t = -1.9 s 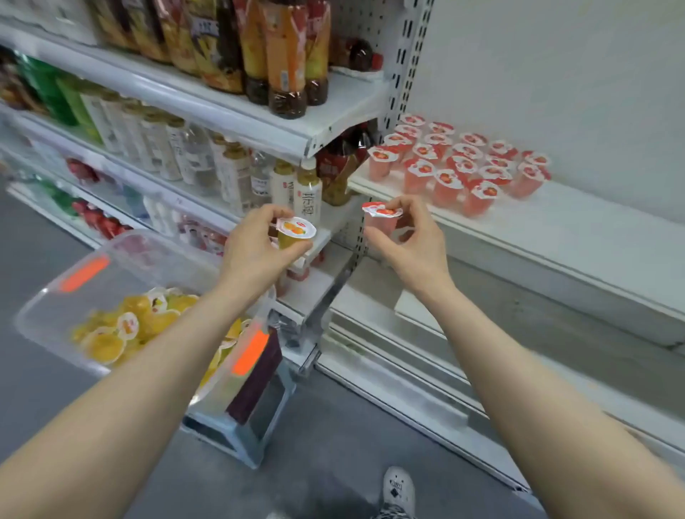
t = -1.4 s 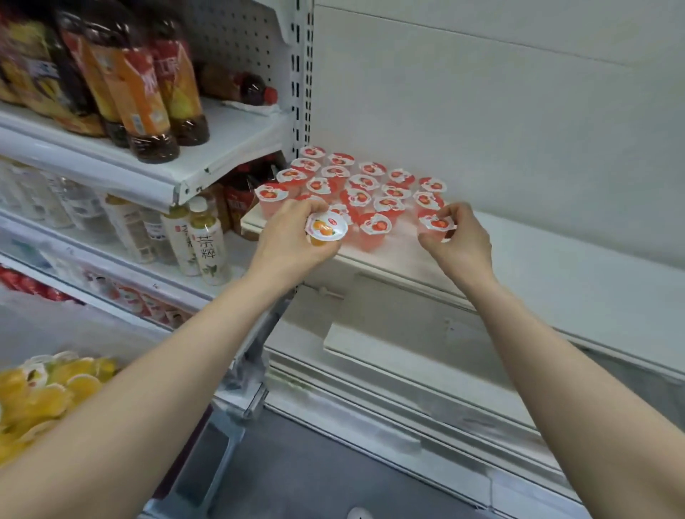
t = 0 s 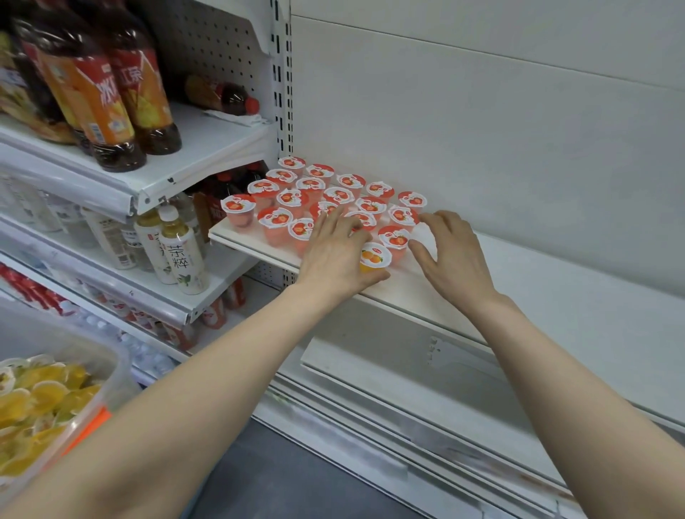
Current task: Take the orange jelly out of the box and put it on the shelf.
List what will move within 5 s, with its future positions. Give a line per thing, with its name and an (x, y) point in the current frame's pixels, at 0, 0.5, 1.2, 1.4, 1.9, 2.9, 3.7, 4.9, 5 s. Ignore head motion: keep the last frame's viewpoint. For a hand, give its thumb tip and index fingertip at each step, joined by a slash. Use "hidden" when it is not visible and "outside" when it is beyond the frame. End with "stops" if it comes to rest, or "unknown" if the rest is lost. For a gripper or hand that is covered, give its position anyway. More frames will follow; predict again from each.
orange jelly cup: hidden hidden hidden hidden hidden outside (194, 275) (412, 193) (414, 192)
orange jelly cup: hidden hidden hidden hidden hidden (42, 339) (311, 265) (445, 218) (446, 217)
left hand: (387, 271)/(367, 236) (294, 254)/(273, 202) outside outside outside outside (218, 294)/(206, 254) (426, 201)/(401, 182) (428, 200)/(403, 182)
right hand: (414, 242)/(420, 221) (331, 234)/(340, 201) (35, 384)/(45, 355) (42, 400)/(29, 377) (48, 391)/(22, 387) (12, 359)/(33, 323) (279, 280)/(312, 245) (438, 222)/(448, 206) (439, 221)/(449, 205)

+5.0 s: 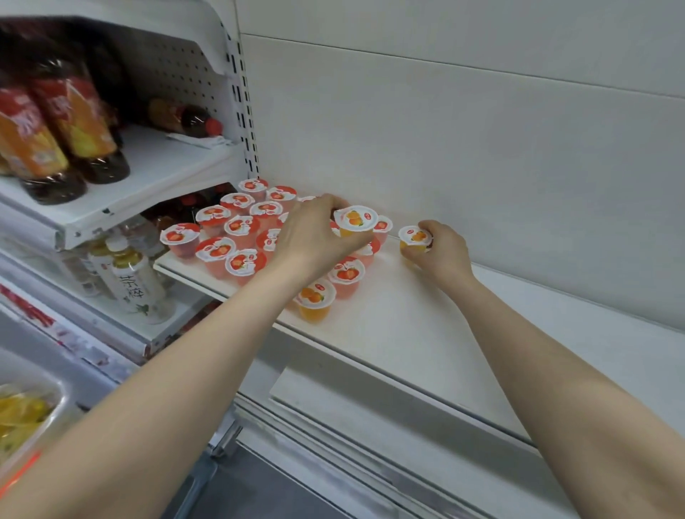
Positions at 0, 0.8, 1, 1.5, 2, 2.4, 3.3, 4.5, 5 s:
orange jelly cup: (355, 223) (405, 265) (405, 265) (399, 266) stops
orange jelly cup: hidden hidden hidden hidden hidden hidden outside outside (82, 332)
orange jelly cup: hidden hidden hidden hidden hidden hidden outside (2, 378) (189, 337)
left hand: (373, 230)/(350, 209) (415, 273)/(396, 251) (414, 274)/(396, 249) (353, 254)/(344, 214) outside outside outside outside (103, 358)/(113, 294)
right hand: (404, 248)/(418, 228) (454, 247)/(460, 205) (453, 248)/(460, 206) (393, 245)/(395, 203) (82, 344)/(74, 296) outside outside outside/(7, 354) (175, 359)/(195, 307)

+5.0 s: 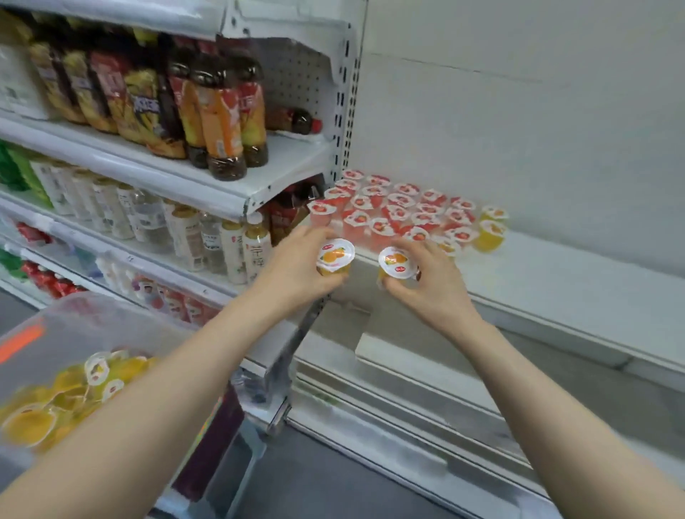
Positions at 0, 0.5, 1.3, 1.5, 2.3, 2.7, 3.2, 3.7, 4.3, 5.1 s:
orange jelly cup: (334, 258) (473, 252) (497, 264) (498, 267) stops
orange jelly cup: (396, 265) (518, 254) (506, 249) stops
orange jelly cup: hidden hidden hidden hidden hidden hidden hidden hidden (81, 423) (119, 355)
left hand: (347, 277)/(339, 236) (482, 262)/(472, 232) (505, 271)/(498, 244) (503, 275)/(497, 247) (495, 265)/(483, 225) (367, 247)/(360, 215) (126, 323)/(120, 299) (29, 423)/(30, 402) (12, 420)/(10, 407) (35, 404)/(42, 386)
right hand: (386, 281)/(392, 246) (509, 262)/(520, 239) (500, 261)/(505, 244) (503, 261)/(505, 245) (517, 240)/(514, 215) (410, 246)/(411, 221) (219, 313)/(216, 288) (122, 400)/(108, 383) (102, 428)/(67, 420) (103, 367)/(120, 344)

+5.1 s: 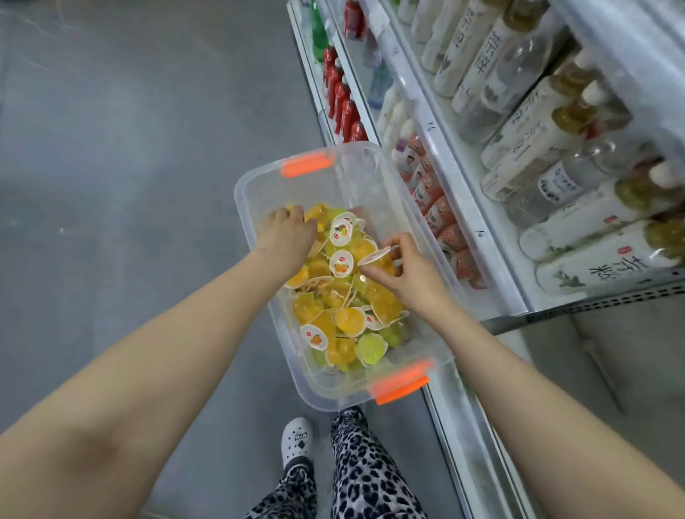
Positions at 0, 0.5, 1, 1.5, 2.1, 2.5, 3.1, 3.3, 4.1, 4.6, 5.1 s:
orange jelly cup: hidden (399, 282) outside hidden hidden hidden outside outside outside stops
orange jelly cup: (377, 262) (515, 332) outside hidden outside outside outside outside stops
left hand: (295, 243)/(305, 226) (403, 307)/(400, 262) outside unknown
right hand: (360, 267)/(383, 249) (491, 336)/(525, 328) outside unknown

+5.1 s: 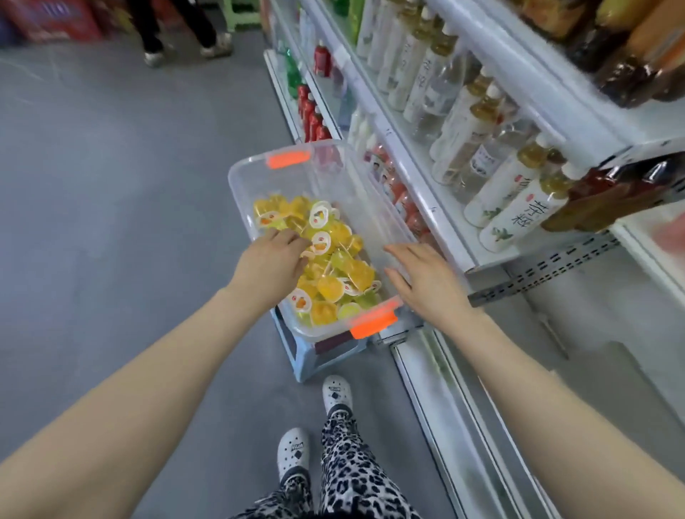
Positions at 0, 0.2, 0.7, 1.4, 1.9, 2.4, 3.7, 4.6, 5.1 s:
orange jelly cup: hidden hidden hidden hidden hidden hidden (658, 342) outside outside
orange jelly cup: hidden hidden hidden (340, 260) (355, 209) (354, 216) outside outside outside
left hand: (302, 262)/(303, 246) (283, 247)/(288, 236) (276, 217)/(284, 205) (285, 214)/(285, 205) (324, 239)/(324, 218) (321, 244)/(320, 229) (657, 366)/(677, 311) outside outside
right hand: (390, 268)/(389, 252) (361, 253)/(355, 230) (339, 228)/(331, 209) (344, 267)/(331, 245) (357, 220)/(354, 196) (354, 225)/(353, 204) outside outside outside

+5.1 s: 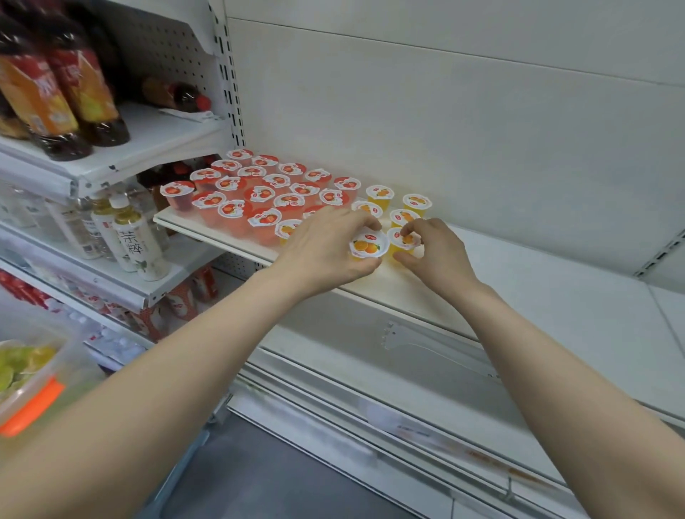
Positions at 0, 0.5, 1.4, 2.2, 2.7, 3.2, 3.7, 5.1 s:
orange jelly cup: (367, 246) (394, 264) (346, 275) stops
orange jelly cup: hidden hidden hidden hidden (2, 413) outside outside (201, 207)
left hand: (378, 256)/(375, 227) (402, 270)/(394, 248) (239, 220)/(236, 205) outside outside outside outside (133, 237)/(131, 203)
right hand: (396, 256)/(402, 239) (423, 251)/(421, 233) (280, 211)/(288, 196) outside (3, 418)/outside outside outside (171, 216)/(201, 198)

